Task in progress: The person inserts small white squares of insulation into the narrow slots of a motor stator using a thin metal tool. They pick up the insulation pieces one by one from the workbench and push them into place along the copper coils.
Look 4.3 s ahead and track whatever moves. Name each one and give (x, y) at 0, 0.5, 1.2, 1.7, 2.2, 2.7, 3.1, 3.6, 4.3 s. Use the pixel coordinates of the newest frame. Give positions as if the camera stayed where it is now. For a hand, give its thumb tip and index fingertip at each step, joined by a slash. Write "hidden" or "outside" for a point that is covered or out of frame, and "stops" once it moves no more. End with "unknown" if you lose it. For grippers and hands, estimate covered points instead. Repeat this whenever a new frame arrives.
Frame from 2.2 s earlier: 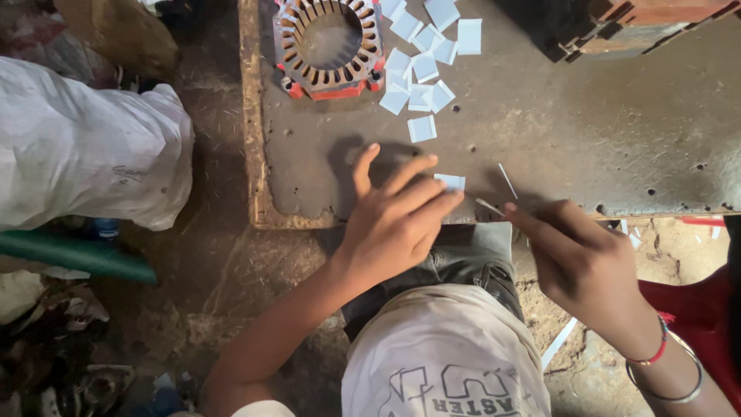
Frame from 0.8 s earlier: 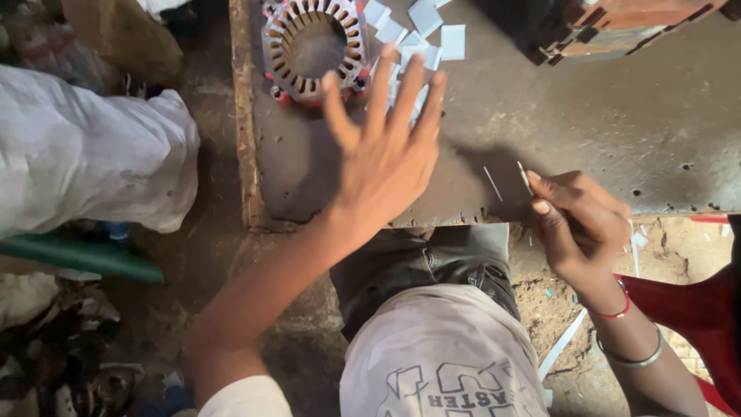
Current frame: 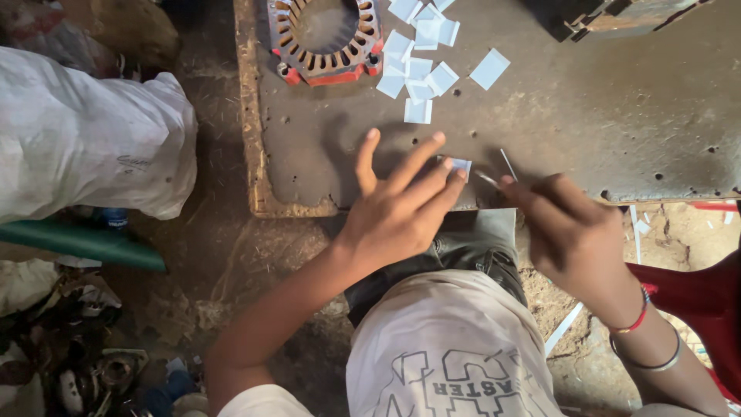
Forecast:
thin metal tool: (489, 180) (476, 175) (500, 205) (463, 190) (468, 189) (463, 189) (434, 240) (487, 180) (480, 191)
white insulation square: (457, 169) (450, 173) (442, 171) (438, 176) (441, 174) (440, 175) hidden hidden hidden
white insulation square: (490, 68) (490, 68) (490, 68) (490, 68) (490, 68) (490, 68) (490, 68) (457, 170) (456, 166)
left hand: (446, 194)/(462, 174) (443, 206)/(456, 182) (435, 190)/(439, 170) (426, 213)/(440, 191) (433, 210)/(446, 187) (433, 207)/(446, 178) (462, 129)/(468, 82) (446, 206)/(465, 184) (456, 205)/(463, 170)
right hand: (546, 217)/(509, 183) (524, 222)/(487, 179) (544, 243)/(501, 217) (518, 224)/(477, 189) (526, 221)/(486, 190) (499, 200)/(465, 178) (473, 257)/(445, 235) (536, 207)/(505, 180) (533, 219)/(497, 189)

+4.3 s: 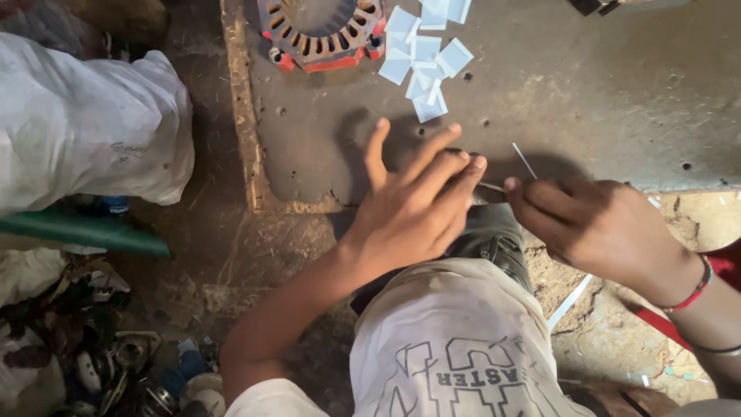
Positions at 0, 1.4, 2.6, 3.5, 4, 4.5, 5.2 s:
thin metal tool: (492, 186) (475, 190) (558, 167) (512, 166) (485, 174) (486, 173) (491, 216)
white insulation square: hidden hidden (489, 134) (467, 142) (465, 163) (460, 160) (454, 157)
left hand: (468, 203)/(476, 166) (452, 204)/(468, 168) (500, 193)/(480, 163) (473, 167)/(475, 147) (458, 192)/(468, 180) (458, 190)/(466, 172) (446, 190)/(461, 171)
right hand: (549, 216)/(512, 185) (534, 217)/(490, 191) (573, 182)/(572, 162) (552, 197)/(531, 167) (534, 216)/(495, 172) (543, 213)/(506, 174) (557, 247)/(525, 220)

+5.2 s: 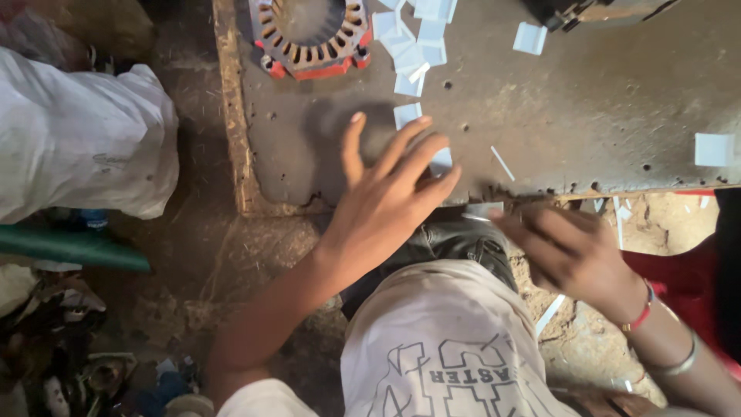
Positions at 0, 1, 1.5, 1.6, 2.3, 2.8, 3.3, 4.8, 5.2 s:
thin metal tool: (477, 218) (472, 187) (469, 171) (468, 185) (570, 171) (579, 172) (476, 169) (478, 172) (471, 185)
white insulation square: hidden (500, 7) (500, 7) (500, 7) (498, 10) (503, 85) (460, 160) (455, 179) (453, 170)
white insulation square: (530, 38) (530, 38) (530, 38) (530, 38) (509, 50) (459, 50) stops
left hand: (433, 192)/(447, 173) (450, 208)/(459, 181) (437, 202)/(454, 171) (441, 207)/(454, 166) (489, 126)/(507, 67) (473, 119)/(485, 92) (442, 201)/(462, 176) (445, 216)/(459, 193) (440, 203)/(451, 190)
right hand: (541, 246)/(509, 220) (524, 162)/(493, 118) (520, 206)/(480, 169) (522, 208)/(479, 177) (567, 195)/(572, 161) (575, 198)/(571, 168) (529, 212)/(486, 174) (528, 213)/(491, 176) (537, 220)/(485, 184)

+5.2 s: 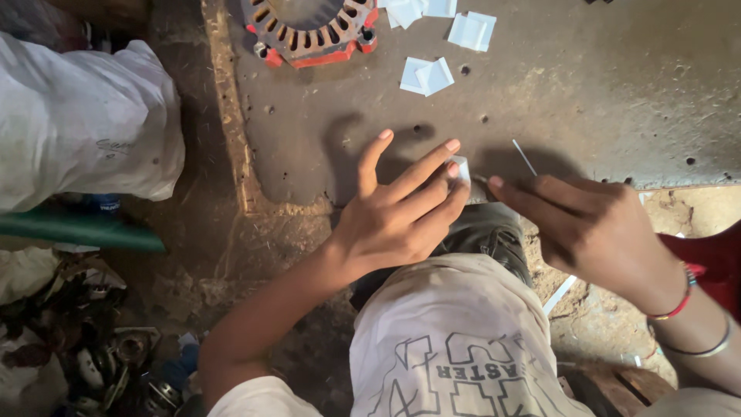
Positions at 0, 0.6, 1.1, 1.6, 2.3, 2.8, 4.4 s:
thin metal tool: (480, 180) (483, 184) (481, 187) (603, 143) (521, 162) (483, 151) (473, 174)
left hand: (446, 201)/(458, 187) (445, 207)/(461, 186) (444, 201)/(467, 165) (492, 70)/outside (443, 209)/(459, 173) (455, 202)/(465, 164) (439, 196)/(458, 161)
right hand: (551, 219)/(495, 181) (557, 219)/(499, 184) (541, 213)/(493, 187) (613, 174)/(617, 148) (558, 189)/(542, 163) (536, 208)/(496, 159) (526, 202)/(487, 175)

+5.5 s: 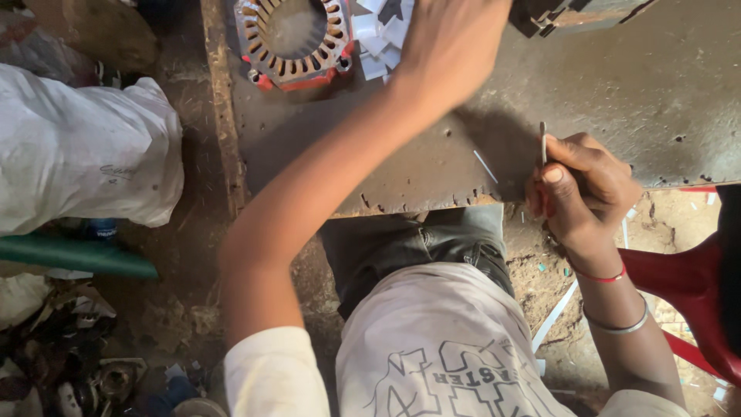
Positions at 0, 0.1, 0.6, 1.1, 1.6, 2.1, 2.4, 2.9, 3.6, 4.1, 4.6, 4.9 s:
thin metal tool: (543, 144) (544, 146) (536, 148) (473, 162) (463, 175) (457, 192) (458, 186) (458, 176) (460, 173) (549, 139) (543, 145) (528, 146)
white insulation square: hidden (498, 27) (444, 189) (447, 163) (442, 172) (427, 174) (431, 172) (435, 174) (433, 167) hidden hidden hidden
white insulation square: hidden hidden (497, 34) (497, 34) (497, 34) (497, 34) (497, 34) (497, 34) (497, 34) (497, 34) (442, 189) (429, 169)
thin white strip: (485, 166) (485, 166) (474, 184) (472, 189) (472, 189) (472, 189) (472, 189) (472, 189) (472, 189) (472, 189) (472, 189) hidden
right hand: (548, 170)/(543, 147) (548, 172)/(543, 147) (532, 155)/(528, 134) (518, 198)/(485, 162) (515, 216)/(473, 176) (513, 218)/(469, 192) (515, 245)/(477, 227) (508, 210)/(470, 173) (503, 199)/(468, 173) (543, 169)/(536, 161) (547, 170)/(537, 164) (519, 153)/(514, 151)

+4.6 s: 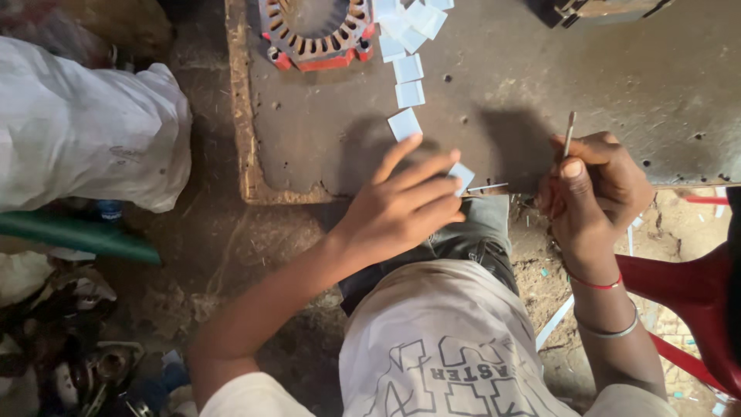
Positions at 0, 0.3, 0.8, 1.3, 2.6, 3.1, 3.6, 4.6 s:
thin metal tool: (568, 136) (557, 134) (464, 157) (467, 172) (467, 177) (463, 195) (565, 137) (483, 164)
white insulation square: (460, 177) (447, 156) (450, 160) (444, 149) (443, 166) (439, 158) hidden hidden
left hand: (460, 209)/(453, 203) (440, 159)/(448, 144) (439, 204)/(460, 171) (436, 193)/(457, 154) (431, 191)/(447, 180) (428, 179)/(436, 162) (538, 53)/(535, 5) (453, 197)/(477, 171)
right hand: (572, 161)/(560, 156) (547, 141)/(540, 139) (520, 201)/(479, 157) (524, 200)/(479, 167) (532, 206)/(483, 171) (532, 206)/(491, 185) (571, 159)/(562, 145) (541, 197)/(496, 156)

